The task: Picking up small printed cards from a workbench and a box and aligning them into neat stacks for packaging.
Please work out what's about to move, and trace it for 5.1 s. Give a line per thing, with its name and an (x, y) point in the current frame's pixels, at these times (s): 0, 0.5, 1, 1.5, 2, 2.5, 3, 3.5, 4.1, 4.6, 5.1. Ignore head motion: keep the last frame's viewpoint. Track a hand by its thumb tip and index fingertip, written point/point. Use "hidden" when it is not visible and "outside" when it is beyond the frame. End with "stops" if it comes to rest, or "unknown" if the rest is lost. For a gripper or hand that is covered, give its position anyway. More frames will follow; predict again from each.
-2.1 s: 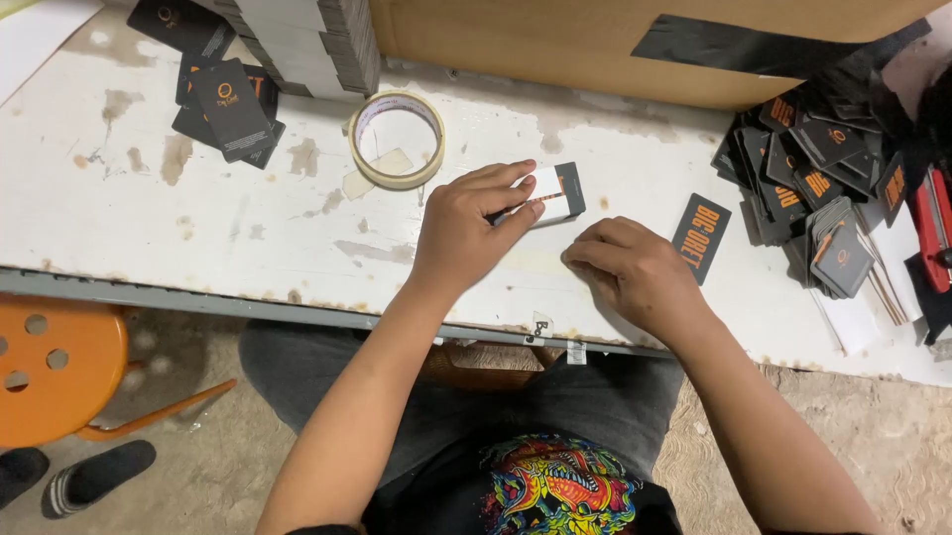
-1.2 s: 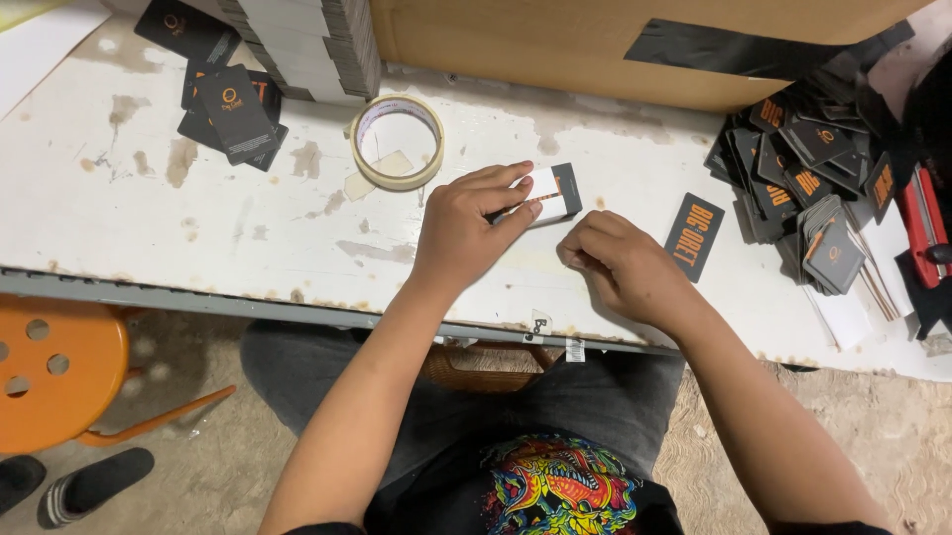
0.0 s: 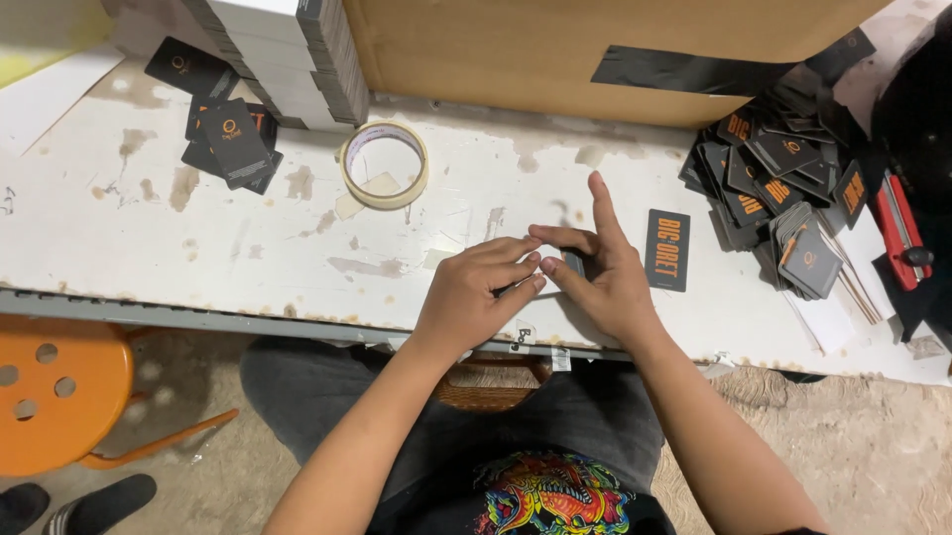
small piece of masking tape: (591, 155) (593, 153) (570, 164) (562, 250) (572, 236) (615, 153) (583, 165) (567, 228) (548, 279) (546, 271) (544, 271)
right hand: (543, 265)/(598, 174) (543, 262)/(598, 172) (567, 253)/(587, 177) (584, 255)/(582, 245) (583, 284)/(590, 242) (557, 277)/(617, 172) (552, 274)/(590, 181) (586, 250)/(585, 227) (555, 279)/(561, 267) (542, 280)/(558, 260) (539, 274)/(557, 263)

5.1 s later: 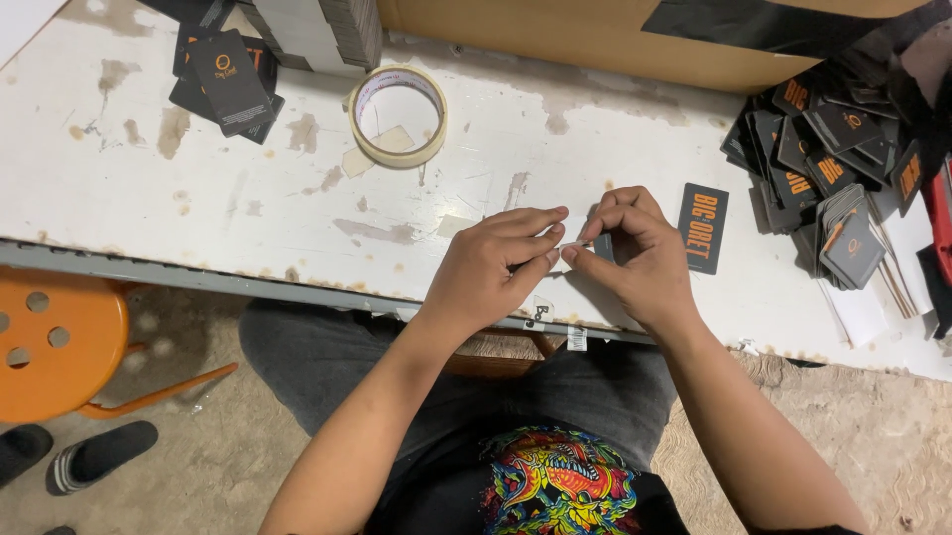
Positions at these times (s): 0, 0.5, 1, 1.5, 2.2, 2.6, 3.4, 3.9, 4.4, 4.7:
small piece of masking tape: (570, 248) (589, 216) (611, 181) (648, 117) (636, 120) (625, 125) (614, 120) (578, 254) (571, 252) (566, 247)
left hand: (555, 251)/(569, 241) (554, 247)/(568, 237) (554, 248)/(568, 238) (554, 243)/(572, 240) (564, 267)/(559, 216) (570, 260)/(562, 219) (568, 264)/(561, 229) stops
right hand: (565, 251)/(585, 240) (589, 255)/(607, 253) (608, 245)/(627, 190) (562, 251)/(653, 142) (560, 246)/(641, 143) (563, 241)/(636, 147) (584, 237)/(621, 140) (578, 267)/(595, 246) (560, 257)/(582, 248) (560, 254)/(583, 243)

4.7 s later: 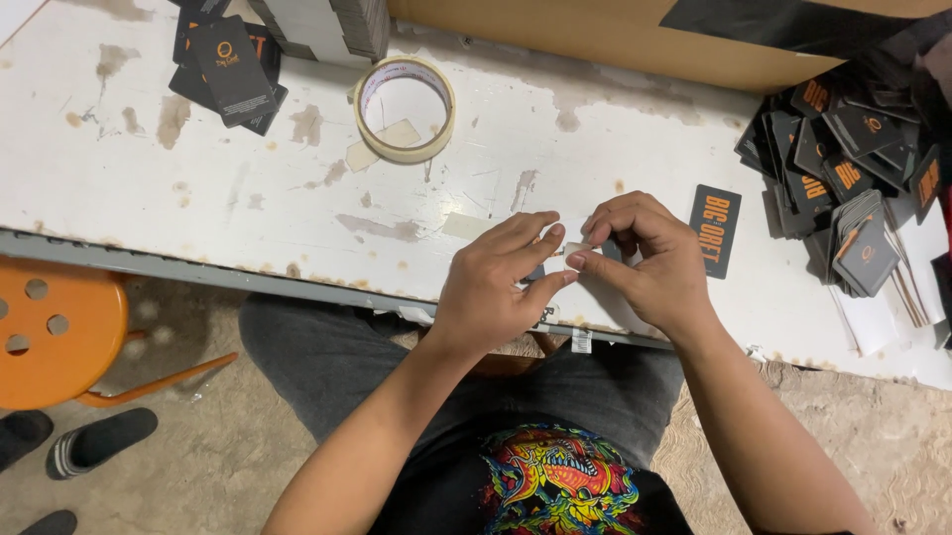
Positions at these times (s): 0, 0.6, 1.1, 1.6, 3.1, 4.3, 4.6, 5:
stack of black cards with white paper band: (571, 253) (569, 251) (569, 253) (572, 248) (576, 246) (593, 262) (597, 266) (588, 271)
left hand: (575, 272)/(568, 233) (573, 272)/(567, 233) (572, 274)/(567, 234) (574, 275)/(565, 234) (568, 286)/(543, 210) (607, 295)/(595, 261) (628, 303)/(612, 232) (619, 307)/(603, 241)
right hand: (568, 256)/(592, 245) (571, 253)/(602, 227) (572, 222)/(605, 222) (568, 259)/(597, 193) (590, 302)/(619, 184) (536, 217)/(517, 129) (802, 177)/(672, 9) (724, 164)/(588, 48)

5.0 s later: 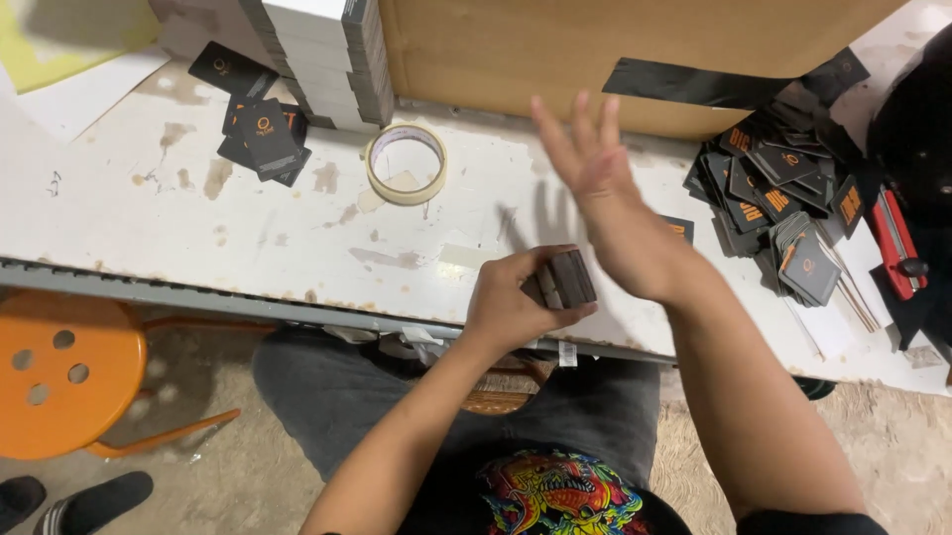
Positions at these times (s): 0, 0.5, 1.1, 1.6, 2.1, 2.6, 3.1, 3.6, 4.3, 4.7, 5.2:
stack of black cards with white paper band: (562, 281) (554, 283) (577, 282) (563, 292) (552, 292) (581, 289) (601, 282) (576, 271) (565, 274) (561, 276) (552, 250)
left hand: (590, 308)/(573, 256) (579, 316)/(557, 287) (583, 314)/(569, 250) (565, 312)/(554, 281) (566, 309)/(552, 296) (556, 311)/(546, 274) (556, 317)/(553, 273) (586, 300)/(567, 234) (586, 296)/(567, 268) (589, 293)/(567, 281) (580, 285)/(555, 269)
right hand: (611, 157)/(536, 101) (547, 182)/(552, 91) (588, 302)/(575, 244) (590, 233)/(566, 151) (521, 209)/(536, 152) (588, 324)/(591, 244) (601, 301)/(619, 263) (562, 300)/(585, 204) (597, 192)/(545, 145) (569, 207)/(521, 155) (577, 291)/(583, 229)

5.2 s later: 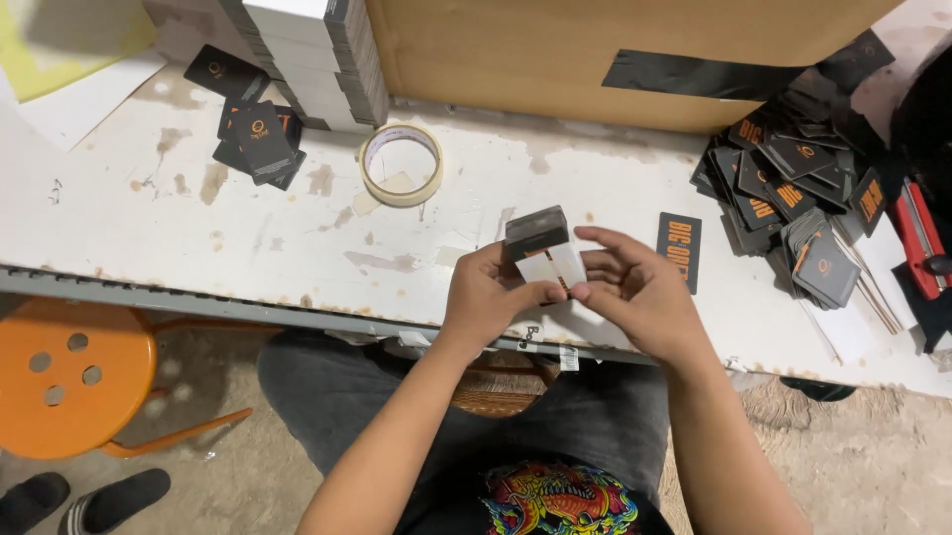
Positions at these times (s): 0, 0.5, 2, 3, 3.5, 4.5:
stack of black cards with white paper band: (546, 254) (548, 276) (568, 274) (568, 276) (569, 317) (539, 302)
left hand: (574, 291)/(549, 274) (554, 281)/(543, 249) (530, 242)/(542, 215) (525, 256)/(552, 234) (542, 362)/(541, 288) (531, 348)/(529, 245)
right hand: (573, 296)/(580, 231) (567, 283)/(569, 264) (635, 237)/(589, 219) (610, 236)/(575, 223) (577, 361)/(578, 316) (556, 341)/(553, 232)

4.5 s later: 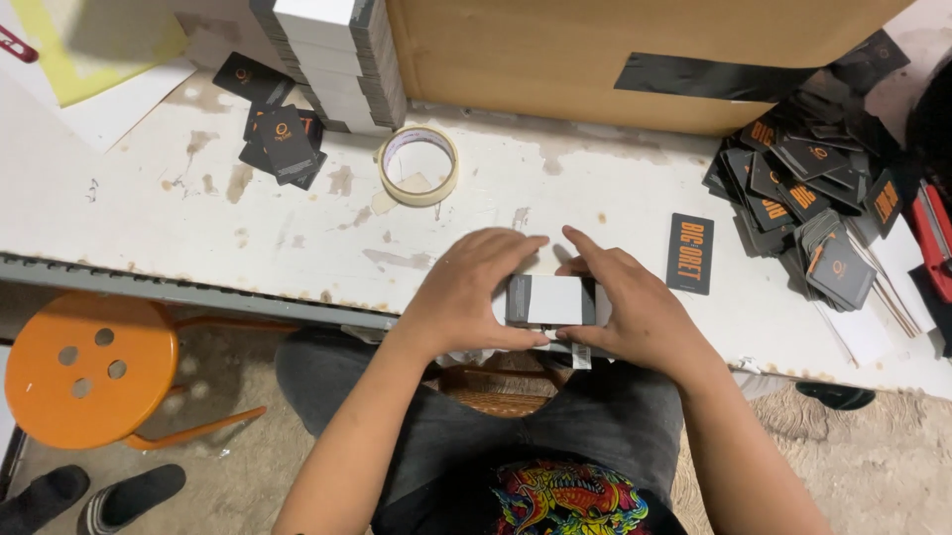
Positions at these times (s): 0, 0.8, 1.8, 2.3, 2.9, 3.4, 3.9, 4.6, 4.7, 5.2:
stack of black cards with white paper band: (552, 300) (436, 133) (433, 119) (438, 123) (443, 121) (438, 123) (436, 122) (428, 115) stops
roll of masking tape: (418, 165) (387, 216) (388, 216) (388, 217) (392, 216) (392, 217) (392, 215) (393, 214) (393, 214) (385, 198)
left hand: (544, 344)/(543, 244) (408, 257)/(402, 248) (411, 258)/(402, 247) (411, 258)/(402, 246) (412, 256)/(404, 246) (412, 257)/(403, 248) (416, 258)/(405, 238) (401, 126)/(289, 75) (402, 127)/(294, 80) (399, 124)/(303, 80)
right hand: (569, 339)/(567, 232) (445, 162)/(439, 104) (435, 164)/(423, 159) (452, 162)/(490, 125) (461, 141)/(486, 120) (458, 144)/(479, 126) (454, 141)/(493, 108) (423, 134)/(431, 133) stops

